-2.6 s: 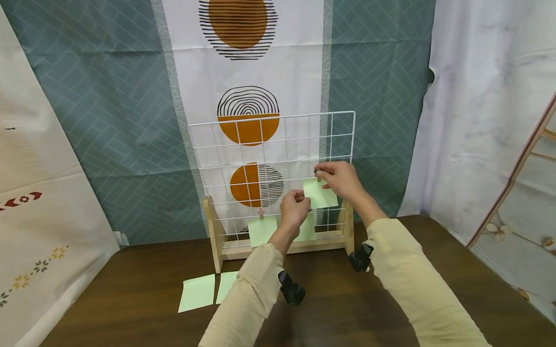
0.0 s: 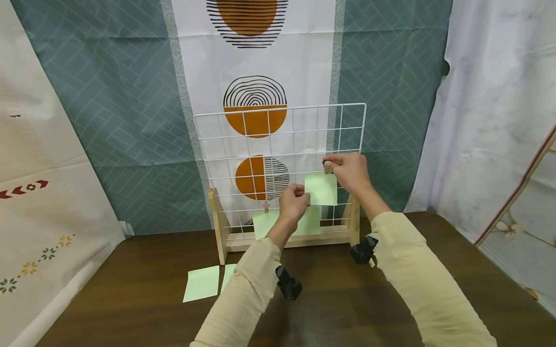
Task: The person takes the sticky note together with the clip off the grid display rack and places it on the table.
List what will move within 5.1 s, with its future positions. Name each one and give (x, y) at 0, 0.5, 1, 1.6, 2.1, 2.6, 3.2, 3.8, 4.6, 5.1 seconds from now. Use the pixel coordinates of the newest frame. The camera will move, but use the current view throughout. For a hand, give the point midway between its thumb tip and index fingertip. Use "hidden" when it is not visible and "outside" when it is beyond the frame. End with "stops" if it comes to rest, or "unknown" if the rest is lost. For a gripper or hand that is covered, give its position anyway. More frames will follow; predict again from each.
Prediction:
light green sticky note: (321, 189) (316, 189) (311, 190) (305, 202) (294, 210) (287, 221) (281, 238) (279, 250) (276, 269) (273, 270)
wooden clip with green heart: (327, 166) (325, 163) (324, 163) (326, 173) (328, 182) (331, 189) (337, 201) (349, 216) (370, 231) (378, 238)
left hand: (305, 192) (300, 191) (294, 195) (288, 205) (277, 214) (270, 223) (264, 237) (262, 250) (260, 270) (257, 272)
right hand: (323, 161) (323, 157) (323, 158) (322, 170) (325, 177) (328, 185) (334, 197) (346, 211) (366, 227) (374, 234)

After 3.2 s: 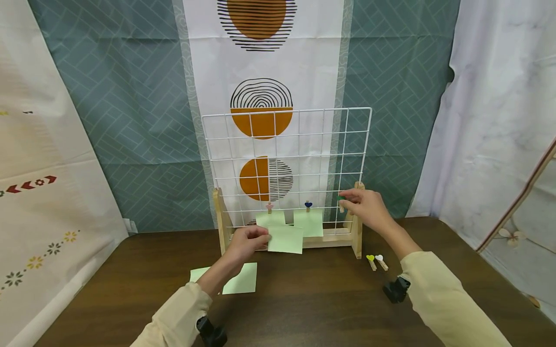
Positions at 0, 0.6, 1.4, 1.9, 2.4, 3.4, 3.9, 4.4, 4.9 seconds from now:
light green sticky note: (285, 239) (283, 251) (279, 270) (276, 271) (275, 273) stops
wooden clip with green heart: (341, 203) (353, 218) (373, 234) (381, 241) (386, 252) (390, 260) stops
left hand: (268, 237) (265, 251) (263, 270) (259, 273) (257, 275) (254, 276) (249, 274) (238, 264) (238, 254)
right hand: (338, 199) (350, 214) (369, 230) (377, 238) (383, 249) (385, 257) (387, 253) (376, 240) (356, 231)

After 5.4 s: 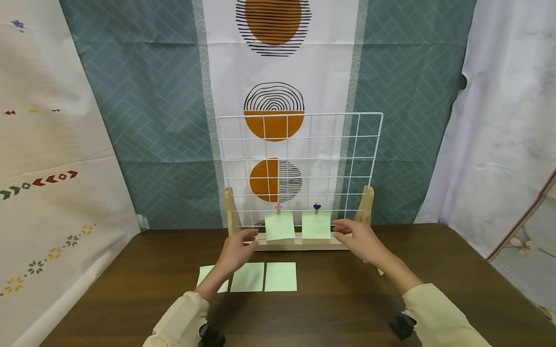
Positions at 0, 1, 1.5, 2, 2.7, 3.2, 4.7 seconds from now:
left hand: (255, 238) (264, 227) (264, 223) (263, 221) (263, 219) stops
right hand: (331, 229) (290, 215) (279, 208) (276, 203) (272, 202) stops

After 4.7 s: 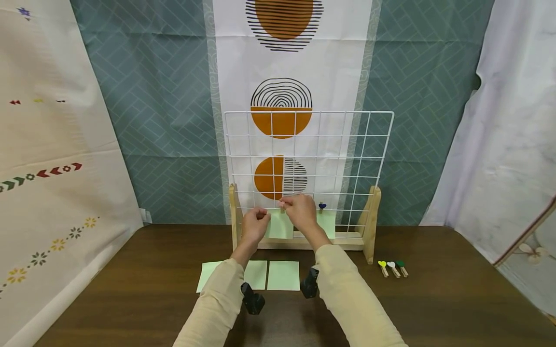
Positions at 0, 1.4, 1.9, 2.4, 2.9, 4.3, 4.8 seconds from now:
light green sticky note: (281, 225) (280, 224) (279, 227) (280, 230) (286, 239) (316, 269) (320, 271)
wooden clip with pink heart: (282, 205) (282, 202) (286, 200) (294, 206) (308, 213) (358, 231) (368, 240)
left hand: (266, 215) (266, 213) (265, 217) (265, 221) (268, 230) (298, 258) (302, 261)
right hand: (276, 202) (278, 196) (282, 195) (289, 203) (303, 207) (353, 227) (363, 235)

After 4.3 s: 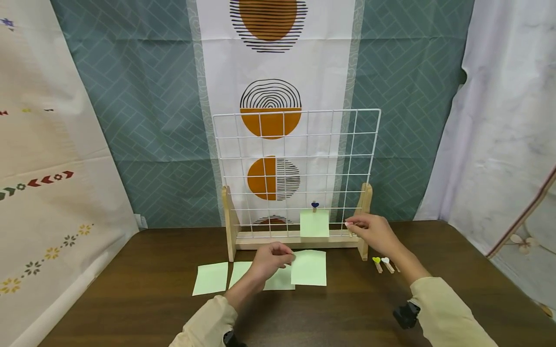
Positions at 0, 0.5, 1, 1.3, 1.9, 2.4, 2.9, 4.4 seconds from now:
wooden clip with pink heart: (349, 228) (359, 237) (381, 244) (392, 247) (404, 259) stops
left hand: (291, 257) (296, 260) (299, 265) (299, 262) (297, 262) (297, 263) (298, 263) (280, 247)
right hand: (345, 225) (355, 232) (376, 239) (387, 242) (399, 255) (399, 259) (399, 258) (376, 218)

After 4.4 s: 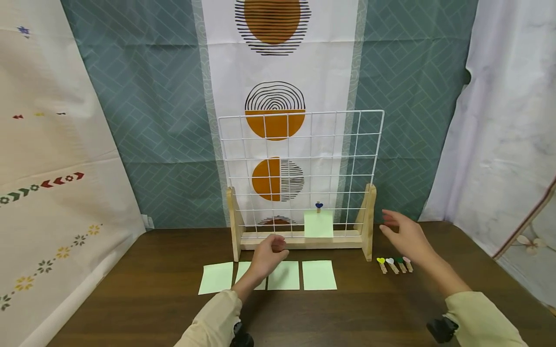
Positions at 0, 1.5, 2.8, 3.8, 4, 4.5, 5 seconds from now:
left hand: (284, 247) (303, 219) (304, 220) (304, 219) (303, 220) (303, 221) (295, 225)
right hand: (380, 218) (318, 201) stops

